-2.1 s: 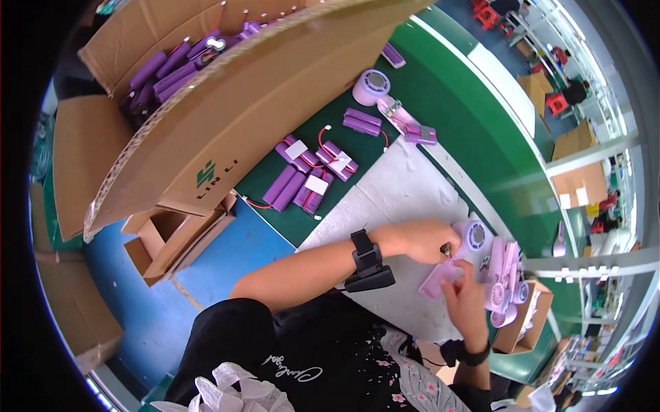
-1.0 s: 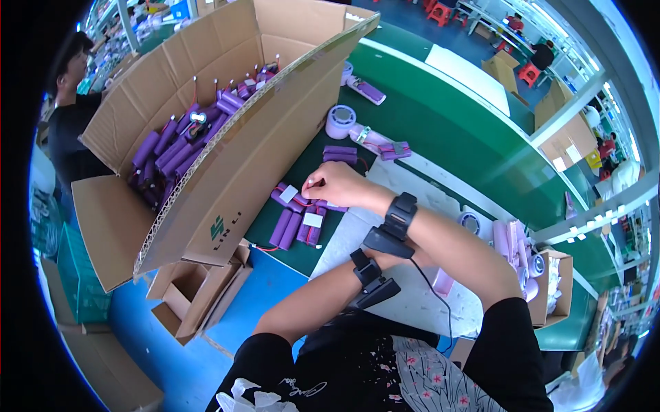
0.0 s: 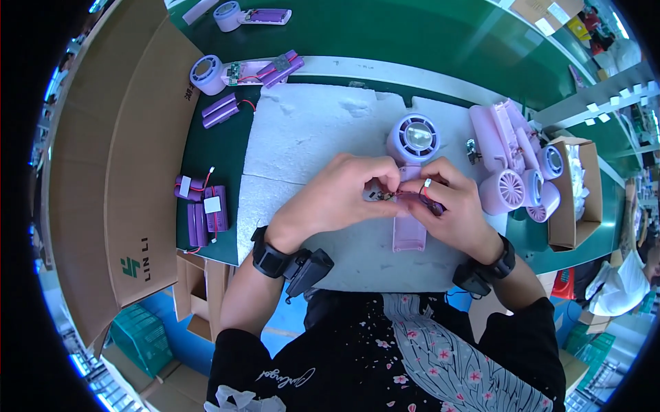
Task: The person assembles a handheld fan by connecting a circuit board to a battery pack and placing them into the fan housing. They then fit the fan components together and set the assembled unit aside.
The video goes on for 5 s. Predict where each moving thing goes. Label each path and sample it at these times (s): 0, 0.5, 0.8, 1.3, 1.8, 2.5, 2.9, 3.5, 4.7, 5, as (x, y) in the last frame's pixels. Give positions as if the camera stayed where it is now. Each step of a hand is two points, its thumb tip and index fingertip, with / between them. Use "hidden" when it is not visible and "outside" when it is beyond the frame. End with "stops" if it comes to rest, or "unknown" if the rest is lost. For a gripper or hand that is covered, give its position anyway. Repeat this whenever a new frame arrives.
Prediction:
small green circuit board: (383, 195) (380, 199) (382, 207) (399, 190) (389, 205) (388, 195) (388, 193) (386, 189) (395, 183) (392, 182)
purple battery pack with wire: (432, 204) (426, 213) (425, 219) (425, 224) hidden hidden (444, 215) (442, 220) (441, 215) (443, 212)
left hand: (395, 216)/(392, 191) (374, 212)/(392, 192) (369, 211)/(394, 203) (385, 219)/(406, 210) (392, 217)/(407, 208) (399, 209)/(401, 199) (399, 203)/(398, 195) (400, 198)/(397, 193) (389, 204)/(399, 181) (388, 206)/(394, 180)
right hand: (409, 201)/(406, 190) (401, 207)/(403, 196) (402, 214)/(406, 204) (403, 214)/(416, 212) (407, 212)/(411, 202) (406, 215)/(411, 201) (416, 211)/(416, 194) (413, 208)/(413, 200) (412, 208)/(410, 198) (414, 205)/(412, 194)

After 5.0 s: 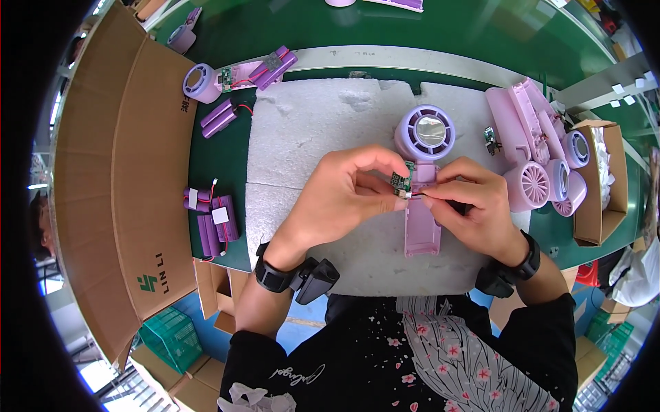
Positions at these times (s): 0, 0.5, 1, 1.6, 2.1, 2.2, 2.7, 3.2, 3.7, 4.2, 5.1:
small green circuit board: (403, 179) (407, 177) (420, 181) (423, 178) (429, 181) (430, 183) (428, 180) (426, 187) (427, 189) (431, 189) (424, 190)
purple battery pack with wire: (461, 207) (459, 209) (453, 212) (445, 216) (448, 219) (448, 219) (448, 219) (450, 223) (450, 224) (452, 224) (462, 214)
left hand: (399, 205)/(405, 177) (405, 200)/(409, 172) (396, 196)/(427, 166) (398, 192)/(418, 162) (401, 196)/(418, 173) (401, 196)/(419, 175) (396, 194)/(416, 174) (405, 197)/(420, 171) (407, 197)/(420, 174) (400, 194)/(430, 180) (409, 202)/(431, 184)
right hand: (428, 202)/(425, 191) (428, 200)/(426, 191) (424, 200)/(422, 187) (423, 192)/(430, 163) (429, 196)/(430, 162) (429, 196)/(428, 164) (428, 193)/(429, 164) (432, 195)/(432, 174) (434, 197)/(434, 176) (435, 194)/(446, 176) (474, 231)/(477, 219)

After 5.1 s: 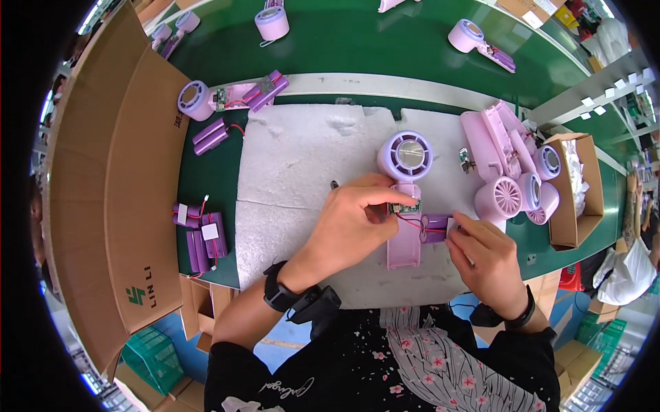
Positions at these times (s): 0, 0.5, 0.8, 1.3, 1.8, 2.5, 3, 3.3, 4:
purple battery pack with wire: (441, 229) (440, 226) (439, 226) (439, 227) (436, 226) (440, 255) (420, 254) (407, 247) (407, 243)
right hand: (453, 244)/(456, 233) (455, 239)/(457, 231) (454, 240)/(457, 233) (473, 240)/(477, 232) (453, 241)/(454, 213) (445, 297)/(423, 214) (425, 287)/(415, 221) (412, 276)/(412, 225) (418, 272)/(417, 242)

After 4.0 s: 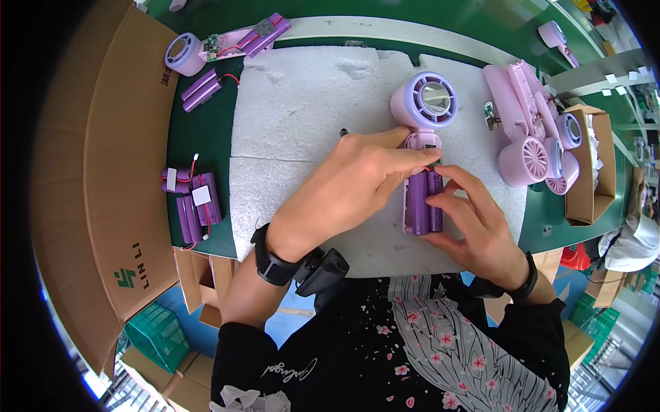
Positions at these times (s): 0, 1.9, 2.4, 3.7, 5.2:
pink and lilac handheld fan housing: (423, 135) outside stops
purple battery pack with wire: (424, 203) outside stops
pink and lilac handheld fan housing: hidden (537, 11) (508, 25) (444, 130) (411, 143)
small green circuit board: hidden hidden (484, 12) (440, 148) (395, 187)
purple battery pack with wire: (176, 180) (176, 180) (176, 180) (148, 253) (442, 200)
left hand: (408, 168)/(436, 149) (392, 127)/(396, 109) (410, 128)/(406, 109) (438, 168)/(440, 152) (387, 196)/(405, 181)
right hand: (431, 235)/(433, 202) (533, 25)/(526, 2) (512, 31)/(527, 30) (292, 45)/(325, 53) (421, 189)/(414, 151)

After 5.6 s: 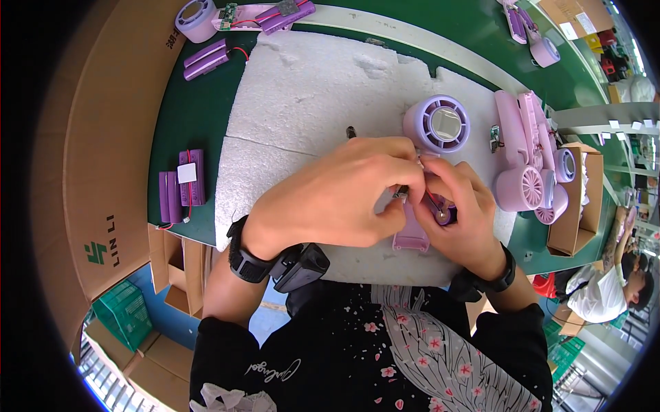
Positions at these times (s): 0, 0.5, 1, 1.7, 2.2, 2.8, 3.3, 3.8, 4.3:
small green circuit board: (401, 192) (392, 176) (402, 168) (391, 178) (395, 175) (409, 169) (421, 173) (425, 170) (427, 172)
purple battery pack with wire: (443, 211) (471, 207) (457, 202) (452, 204) (451, 204) (454, 205) (456, 194) stops
left hand: (391, 198)/(408, 196) (399, 203)/(406, 184) (405, 198)/(405, 187) (388, 199)/(412, 175) (386, 198)/(409, 169) (391, 189)/(414, 167) (399, 185)/(432, 154) (397, 182)/(418, 161) (397, 179)/(418, 163)
right hand: (420, 197)/(423, 159) (438, 192)/(443, 183) (422, 197)/(426, 186) (417, 196)/(419, 187) (414, 200)/(420, 191) (417, 197)/(423, 191) (421, 184)/(434, 166) (424, 185)/(437, 153) (419, 185)/(432, 153)

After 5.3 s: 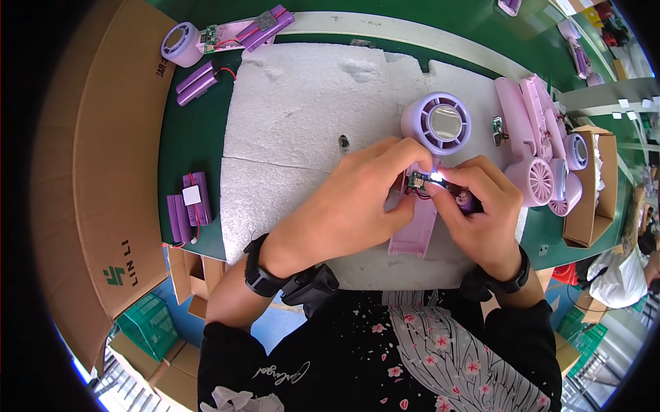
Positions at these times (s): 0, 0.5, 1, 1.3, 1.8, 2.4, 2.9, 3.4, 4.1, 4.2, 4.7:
pink and lilac handheld fan housing: (433, 154) (432, 157) (432, 154) (431, 157) (421, 157) (423, 155) (415, 152) (416, 149) (419, 152) stops
small green circuit board: (425, 182) (425, 183) (429, 184) (431, 184) (413, 181) (413, 180) (402, 175) (402, 172) (416, 174) (418, 174) (420, 178)
purple battery pack with wire: (466, 201) (464, 204) (466, 191) (468, 219) (453, 204) (450, 202) (439, 197) (449, 206) (456, 210) (458, 221) (471, 228)
white adhesive backing paper: hidden hidden hidden hidden (458, 205) (456, 204) (445, 197) hidden hidden hidden hidden
left hand: (405, 197)/(425, 168) (407, 199)/(418, 170) (410, 184)/(432, 171) (408, 188)/(435, 173) (393, 195)/(422, 177) (394, 191)/(422, 172) (385, 188)/(412, 166) (383, 185)/(410, 163) (393, 183)/(422, 162) (396, 184)/(422, 163) (407, 189)/(429, 165)
right hand: (433, 188)/(442, 173) (433, 187)/(439, 175) (434, 184)/(442, 163) (449, 226)/(445, 180) (471, 215)/(474, 206) (459, 223)/(464, 215) (450, 220)/(454, 212) (605, 185)/(607, 171) (437, 240)/(433, 188) (440, 262)/(432, 197) (477, 287)/(451, 169)

